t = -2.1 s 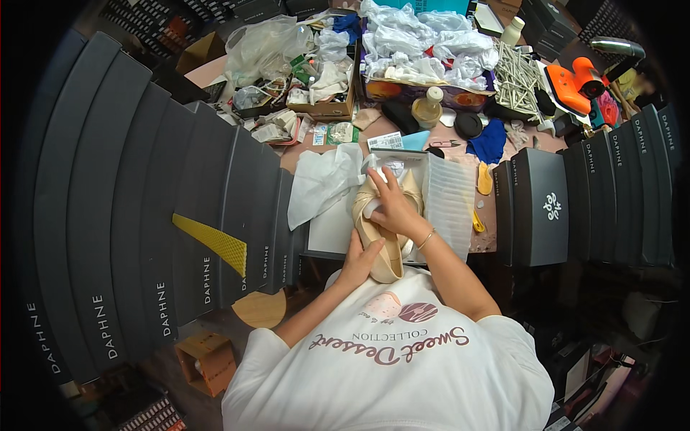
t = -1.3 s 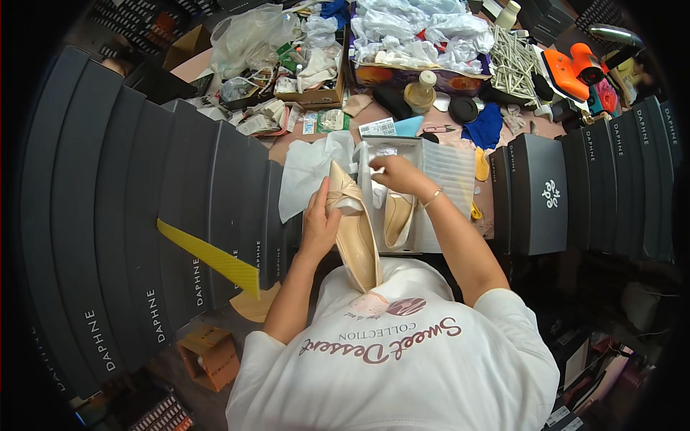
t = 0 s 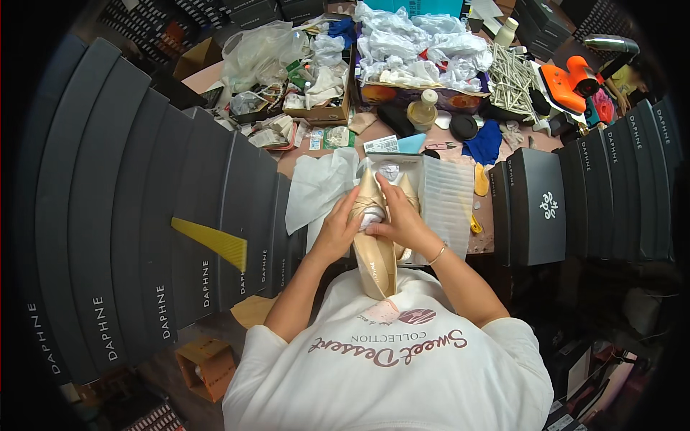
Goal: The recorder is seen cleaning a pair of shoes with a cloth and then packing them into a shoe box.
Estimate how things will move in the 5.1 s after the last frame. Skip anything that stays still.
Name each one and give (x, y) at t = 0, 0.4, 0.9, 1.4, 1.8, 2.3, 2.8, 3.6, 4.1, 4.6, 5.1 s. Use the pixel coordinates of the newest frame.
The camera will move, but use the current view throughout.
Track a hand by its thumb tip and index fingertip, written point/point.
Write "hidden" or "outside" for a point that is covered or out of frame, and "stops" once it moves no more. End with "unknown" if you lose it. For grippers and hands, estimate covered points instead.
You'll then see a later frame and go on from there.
beige pointed high-heel shoe: (373, 239) (354, 227) (326, 199) stops
beige pointed high-heel shoe: (409, 198) (409, 198) (401, 217) (382, 235) (374, 238) (364, 233) (366, 236) (365, 237) (364, 231) (371, 232) (365, 231)
crumpled white paper wad: (389, 172) (389, 172) (389, 172) (389, 172) (389, 172) (389, 172) (389, 172) (389, 172) (389, 172) (389, 172) (374, 222)
white shoe toe insert: hidden hidden (399, 214) (384, 212) (372, 210) (357, 208) (367, 220) (383, 201) (362, 212) hidden hidden
left hand: (359, 215)/(356, 188) (338, 209)/(329, 185) (361, 209)/(381, 216) (359, 210)/(372, 206) (351, 217)/(369, 215) (340, 216)/(362, 213) (338, 215)/(364, 211) (343, 220)/(368, 222) (342, 214)/(366, 213) (356, 223)/(373, 225) (347, 221)/(362, 218)
right hand: (371, 226)/(375, 187) (368, 232)/(374, 195) (388, 269)/(396, 266) (378, 222)/(381, 218) (367, 221)/(377, 219) (370, 220)/(371, 216) (385, 225)/(377, 215) (381, 208)/(383, 204) (379, 216)/(379, 206) (376, 203)/(372, 176) (379, 227)/(381, 216)

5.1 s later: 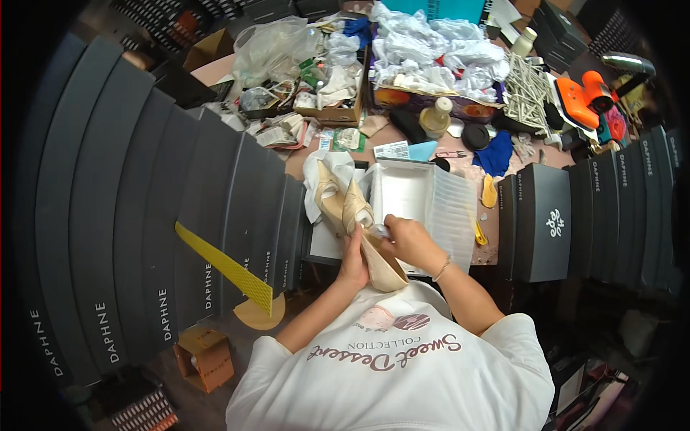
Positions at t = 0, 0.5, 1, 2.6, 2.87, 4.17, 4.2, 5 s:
beige pointed high-heel shoe: (372, 239) (392, 242) (387, 242) (402, 234) (416, 253) (391, 255) (393, 252) (390, 241)
crumpled white paper wad: (381, 230) (391, 222) (401, 218) hidden hidden hidden hidden hidden
small yellow cleaning pad: (488, 192) (488, 192) (488, 192) (488, 192) (486, 182) (419, 192) (421, 191) hidden
left hand: (353, 225)/(369, 223) (386, 224)/(400, 223) (385, 222)/(402, 224) (395, 197)/(421, 215) (413, 220)/(436, 237) (387, 213)/(411, 208) (387, 214)/(410, 209) (381, 214)/(403, 211)
right hand: (385, 234)/(388, 223) (392, 228)/(398, 218) (387, 232)/(394, 221) (454, 226)/(454, 215) (477, 191)/(486, 188) (392, 251)/(398, 250) (394, 252)/(400, 251) (389, 244)/(396, 240)

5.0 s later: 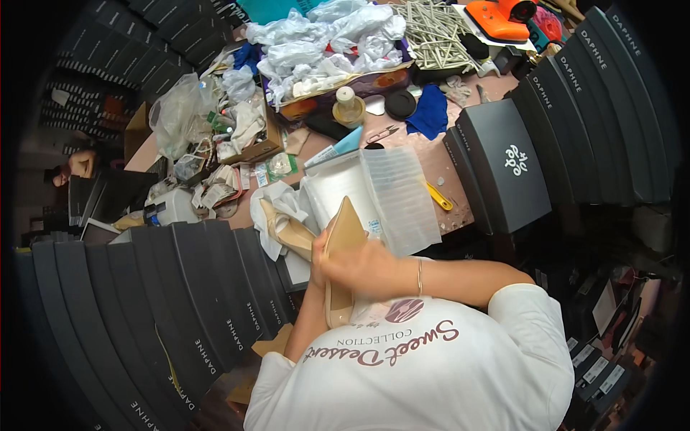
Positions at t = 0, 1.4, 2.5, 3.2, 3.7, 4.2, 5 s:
beige pointed high-heel shoe: (289, 232) (298, 267) (343, 256) (341, 266) (350, 262) (348, 258) (364, 198)
beige pointed high-heel shoe: (343, 253) (353, 187) stops
small yellow cleaning pad: hidden (313, 167) (338, 195) (348, 205) (354, 212) (346, 203) (392, 132)
left hand: (323, 233)/(346, 218) (306, 267)/(324, 271) (325, 224)/(350, 210) (320, 227)/(346, 217) (331, 220)/(362, 212) (330, 217)/(358, 211) (349, 210)/(322, 192)
right hand: (332, 264)/(337, 258) (313, 171)/(318, 177) (350, 276)/(357, 270) (330, 262)/(335, 255) (358, 228)/(368, 226) (352, 243)/(358, 239) (372, 210)/(360, 196)

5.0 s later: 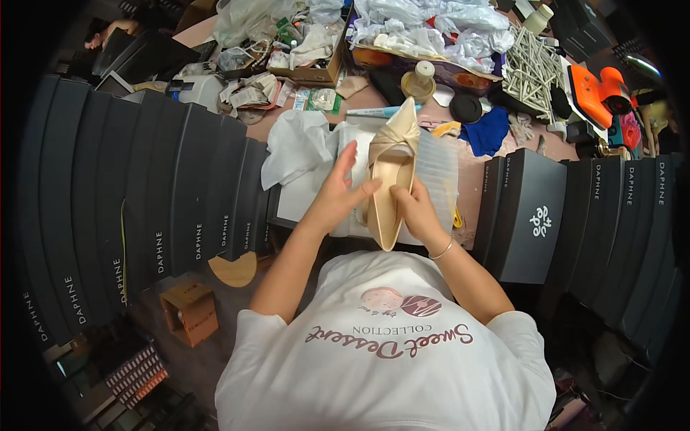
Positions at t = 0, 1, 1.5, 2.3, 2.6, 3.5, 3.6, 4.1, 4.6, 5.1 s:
beige pointed high-heel shoe: (392, 175) (403, 191) (372, 204) (382, 164) (370, 174) (359, 180) (358, 180) (355, 182) hidden hidden
beige pointed high-heel shoe: (388, 159) (388, 159) (388, 159) hidden hidden (378, 179) (378, 179) (308, 156) (328, 176) (326, 182)
white fabric dust bag: (298, 147) (292, 148) (299, 129) (350, 186) (337, 208) (482, 257) (495, 254) (344, 197) (339, 221) (339, 221)
white foam sheet: (354, 162) (354, 162) (354, 162) (354, 162) (354, 162) (354, 162) (354, 162) (354, 162) (374, 178) (377, 178)
left hand: (373, 179)/(355, 148) (326, 158)/(316, 154) (297, 140)/(300, 130) (349, 260)/(370, 240) (363, 268)/(384, 247) (381, 207)/(367, 175) (381, 199)/(369, 173) (296, 178)/(302, 157) (314, 196)/(320, 177) (313, 200)/(320, 183)
right hand: (392, 190)/(387, 170) (434, 230)/(411, 199) (418, 272)/(394, 212) (369, 208)/(380, 181) (368, 208)/(369, 183) (481, 251)/(476, 230) (487, 250)/(482, 226) (357, 209)/(372, 194) (389, 217)/(391, 219) (387, 210)/(390, 212)

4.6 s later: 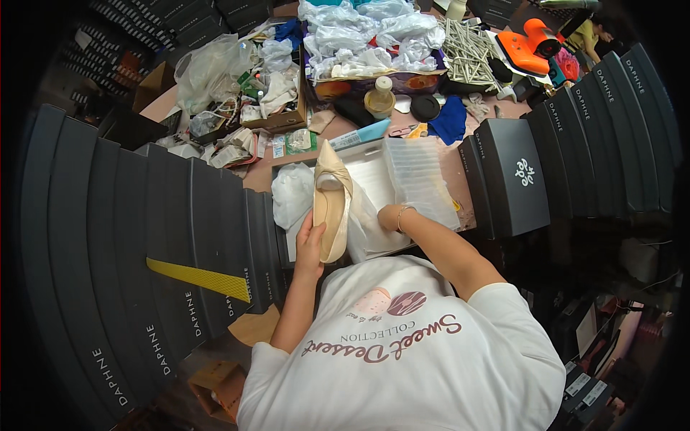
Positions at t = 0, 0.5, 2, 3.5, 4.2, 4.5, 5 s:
beige pointed high-heel shoe: (331, 203) (330, 209) (343, 211) (463, 184) (454, 184) (457, 181) (460, 152)
white foam sheet: (375, 189) (375, 190) (376, 207) (385, 182) (361, 184) stops
left hand: (324, 224)/(322, 206) (323, 228)/(324, 212) (327, 226)/(337, 214) (372, 251)/(372, 241) (325, 180)/(310, 170) (321, 178)/(306, 175) (319, 183)/(304, 178)
right hand: (393, 228)/(395, 229) (389, 222)/(391, 224) (389, 224)/(390, 224) (367, 232)/(364, 218) (460, 227)/(461, 202) (461, 223)/(463, 199) (464, 202)/(469, 176)

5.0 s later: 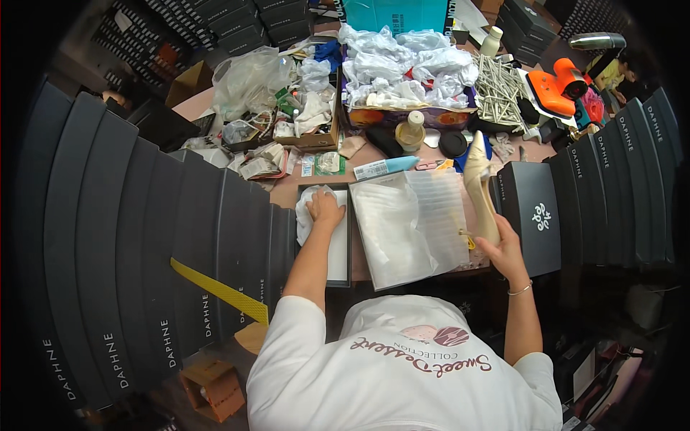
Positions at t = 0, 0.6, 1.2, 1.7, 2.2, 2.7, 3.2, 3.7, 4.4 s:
beige pointed high-heel shoe: (481, 194) (382, 248) (370, 249) (363, 240) (393, 240) (391, 226) (392, 202) (411, 210) hidden
white fabric dust bag: (314, 209) (317, 212) (320, 232) (337, 210) (365, 212) (384, 222) (375, 202) (404, 202) (334, 232)
left hand: (342, 206)/(328, 200) (333, 229)/(331, 227) (336, 246)/(323, 224) (316, 226)/(317, 219) (369, 244)/(368, 233) (330, 231)/(312, 209) (391, 264)/(368, 227) (409, 274)/(422, 257) (327, 259)/(313, 233)
right hand: (480, 242)/(487, 217) (409, 260)/(389, 252) (398, 252)/(383, 251) (387, 238)/(369, 240) (414, 244)/(392, 235) (405, 263)/(399, 230) (399, 250)/(392, 235) (400, 247)/(401, 225) (424, 269)/(425, 235)

